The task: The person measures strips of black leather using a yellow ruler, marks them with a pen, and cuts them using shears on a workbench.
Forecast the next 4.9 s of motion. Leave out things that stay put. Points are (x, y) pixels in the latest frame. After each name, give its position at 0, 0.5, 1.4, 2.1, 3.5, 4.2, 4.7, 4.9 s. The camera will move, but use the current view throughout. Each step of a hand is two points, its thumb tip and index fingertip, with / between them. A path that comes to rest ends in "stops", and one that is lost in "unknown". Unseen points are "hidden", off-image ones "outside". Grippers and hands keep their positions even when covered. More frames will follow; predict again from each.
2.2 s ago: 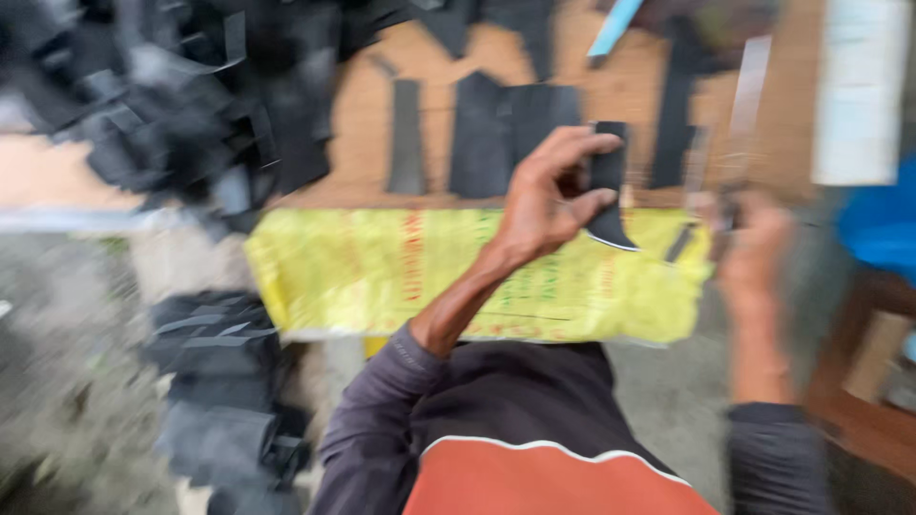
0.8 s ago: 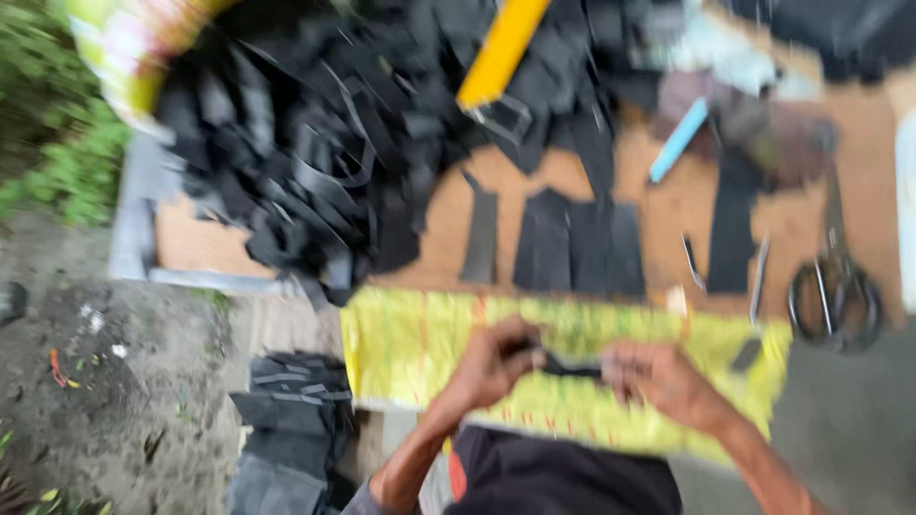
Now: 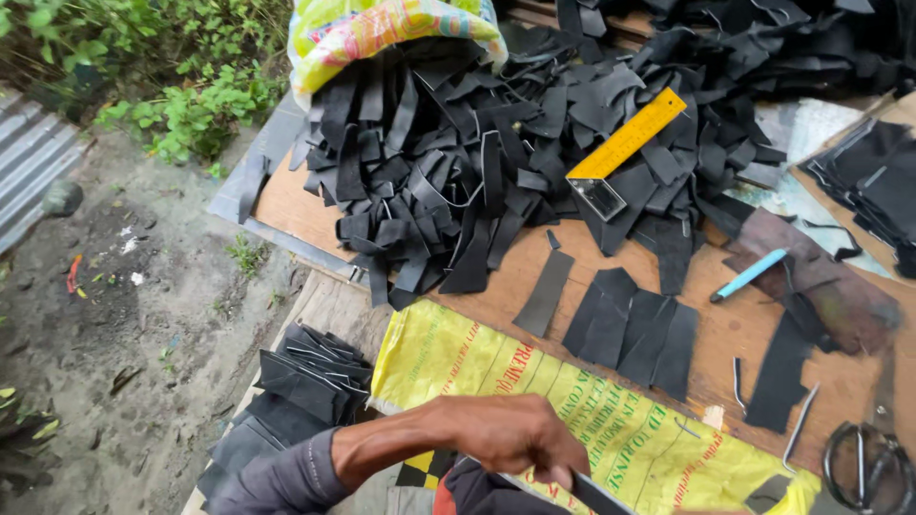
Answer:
black leather strip with a pale edge: (598, 498) (625, 423) (635, 431) (618, 437) (623, 498) (612, 357) (602, 334) (563, 300)
left hand: (558, 491)/(561, 489) (568, 423)/(602, 400) (586, 416)/(627, 409) (597, 443)/(596, 434) (545, 477)/(559, 475) (584, 391)/(586, 390) (568, 367)/(566, 377) (566, 320)/(566, 318)
right hand: (652, 510)/(639, 493) (650, 445)/(642, 416) (632, 451)/(634, 424) (642, 464)/(625, 436) outside (631, 343)/(646, 315) (631, 310)/(652, 293) (613, 300)/(620, 290)

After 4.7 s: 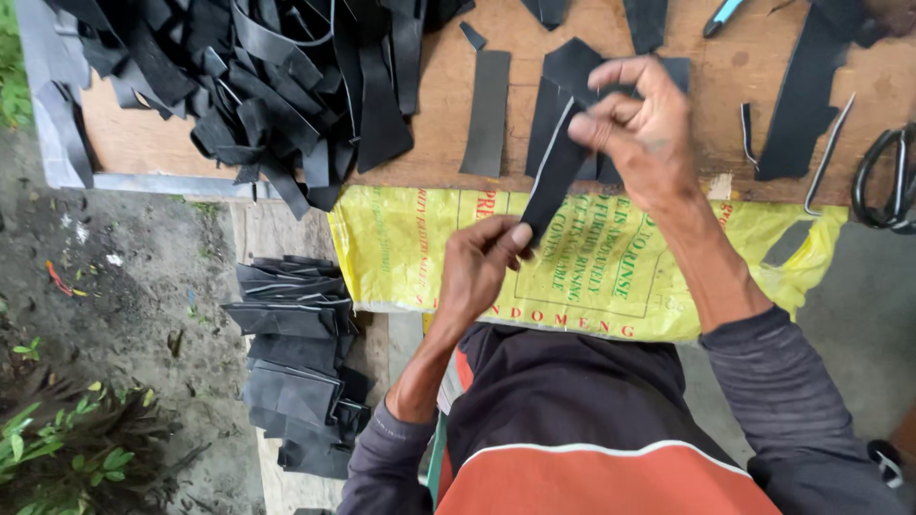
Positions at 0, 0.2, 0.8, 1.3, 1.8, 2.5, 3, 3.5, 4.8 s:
black leather strip with a pale edge: (555, 175) (494, 142) (513, 119) (515, 130) (520, 126) (517, 121) (514, 116) (524, 111) (534, 123)
olive-grey leather strip: (487, 113) (487, 113) (487, 113) (487, 113) (495, 105) (440, 105) (440, 105) (440, 105) (502, 116)
left hand: (525, 231)/(527, 240) (505, 170)/(507, 162) (508, 153)/(496, 114) (516, 175)/(503, 145) (494, 128)/(468, 116) (512, 142)/(506, 88) (511, 139)/(509, 74) (516, 131)/(522, 67) (489, 157)/(491, 116)
right hand: (585, 130)/(610, 87) (559, 119)/(564, 102) (550, 146)/(548, 114) (534, 140)/(527, 105) (521, 149)/(534, 100) (529, 157)/(543, 95) (534, 163)/(540, 98) (534, 143)/(536, 101) (523, 138)/(526, 113)

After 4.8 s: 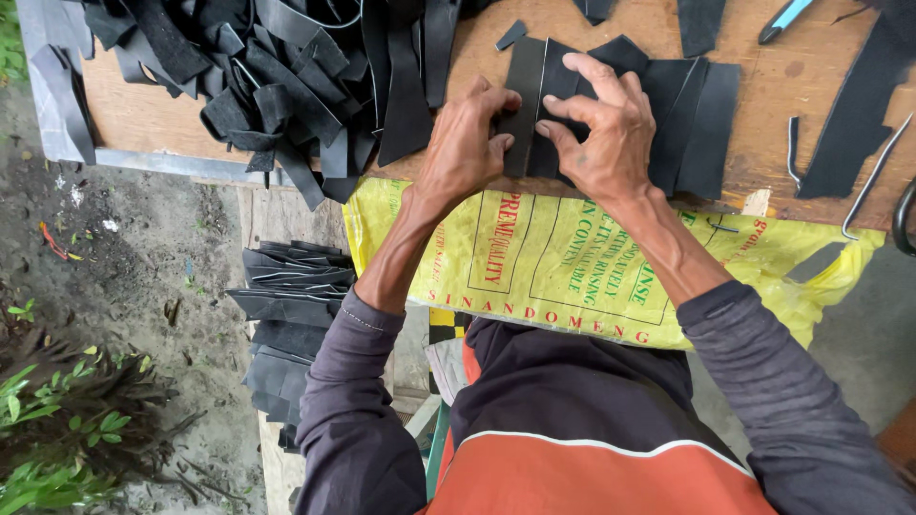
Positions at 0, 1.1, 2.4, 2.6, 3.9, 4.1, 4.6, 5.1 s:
black leather strip with a pale edge: (552, 114) (551, 103) (537, 91) stops
olive-grey leather strip: (522, 106) (519, 95) (502, 88) stops
white and black pen: hidden hidden (244, 181) (239, 188) (642, 97) (720, 32) (770, 81) (835, 145)
light blue utility knife: (786, 17) (786, 17) (786, 17) (786, 17) (786, 17) outside (800, 111) (876, 177)
left hand: (506, 148)/(513, 105) (510, 157)/(509, 99) (247, 183)/(242, 183) (244, 204)/(236, 204) (668, 114)/(655, 105) outside (876, 146)/(853, 142) (914, 162)/(880, 123)
right hand: (544, 131)/(549, 104) (541, 127)/(537, 81) (515, 129)/(503, 83) (511, 122)/(505, 78) outside outside unknown

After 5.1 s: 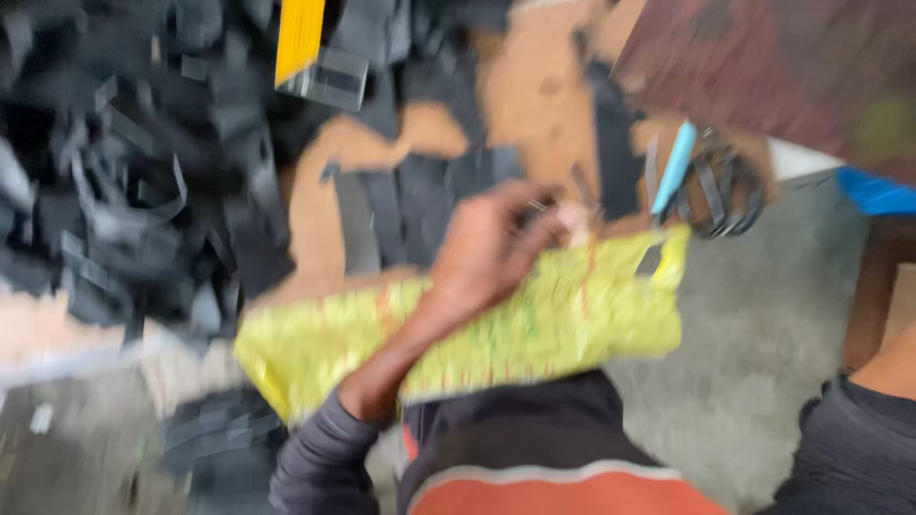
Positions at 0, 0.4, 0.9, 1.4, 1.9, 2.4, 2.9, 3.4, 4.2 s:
white and black pen: (532, 215) (298, 379) (292, 273) (308, 250) (306, 245) (305, 237) (307, 244) stops
reddish-brown rectangular template: (787, 79) (426, 330) (413, 254) (417, 241) stops
left hand: (569, 214)/(558, 187) (338, 360)/(342, 361) (338, 270)/(327, 273) (342, 252)/(324, 269) (337, 249)/(316, 260) (343, 244)/(322, 258) stops
right hand: (876, 137)/outside (502, 308)/(503, 287) (477, 226)/(490, 193) (487, 222)/(486, 204) (477, 221)/(469, 202) (491, 227)/(473, 204) (487, 225)/(474, 204) (485, 222)/(473, 200) (480, 228)/(473, 206)

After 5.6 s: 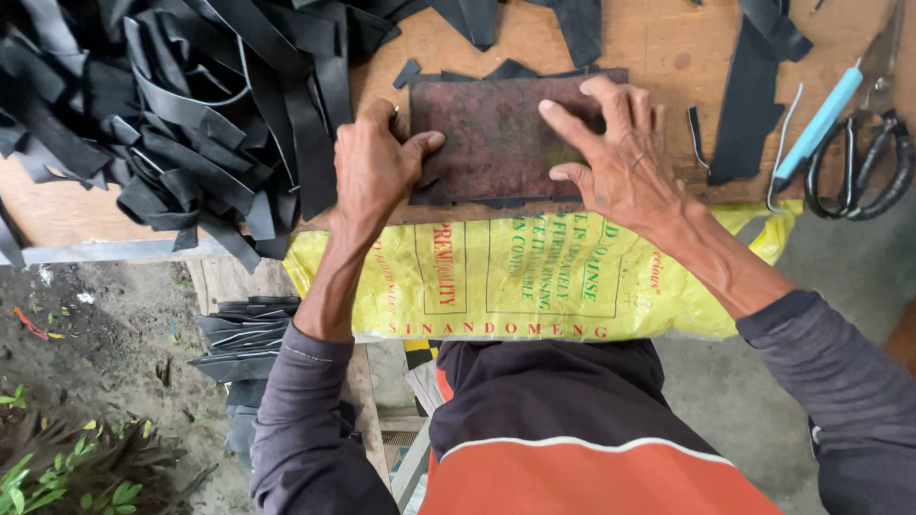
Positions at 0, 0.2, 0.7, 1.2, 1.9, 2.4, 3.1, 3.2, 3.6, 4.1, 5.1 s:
white and black pen: (394, 117) (404, 119) (355, 171) (369, 200) (380, 188) (402, 177) (391, 199) (391, 193) (405, 173) (401, 199) (403, 195)
left hand: (435, 137)/(395, 142) (440, 135)/(402, 120) (382, 162)/(379, 150) (393, 158)/(390, 122) (401, 149)/(407, 119) (436, 175)/(423, 172) (422, 194)/(413, 170) (424, 195)/(416, 170) (442, 184)/(421, 170) (424, 198)/(410, 188) (422, 193)/(417, 173)
right hand: (557, 177)/(552, 123) (553, 174)/(540, 127) (517, 168)/(496, 119) (489, 177)/(475, 131) (478, 159)/(473, 127) (473, 171)/(494, 56) (467, 180)/(469, 109) (466, 177)/(464, 112) (471, 163)/(461, 138) (473, 177)/(457, 138) (472, 176)/(459, 133)

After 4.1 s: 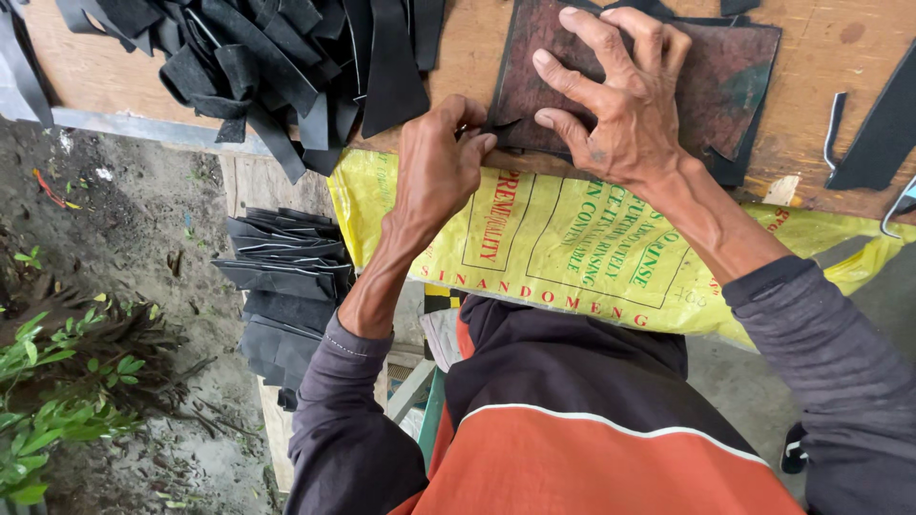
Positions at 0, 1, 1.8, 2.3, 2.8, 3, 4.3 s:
white and black pen: (462, 132) (468, 127) (425, 139) (431, 124) (441, 124) (445, 126) hidden
left hand: (488, 136)/(476, 121) (489, 129)/(489, 104) (521, 136)/(529, 60) (522, 138)/(533, 32) (512, 100)/(499, 32) (513, 97)/(518, 30) outside
right hand: (548, 123)/(546, 73) (548, 122)/(549, 67) (546, 142)/(550, 59) (541, 142)/(549, 55) (541, 144)/(549, 60) (540, 146)/(546, 61) (542, 131)/(544, 66)

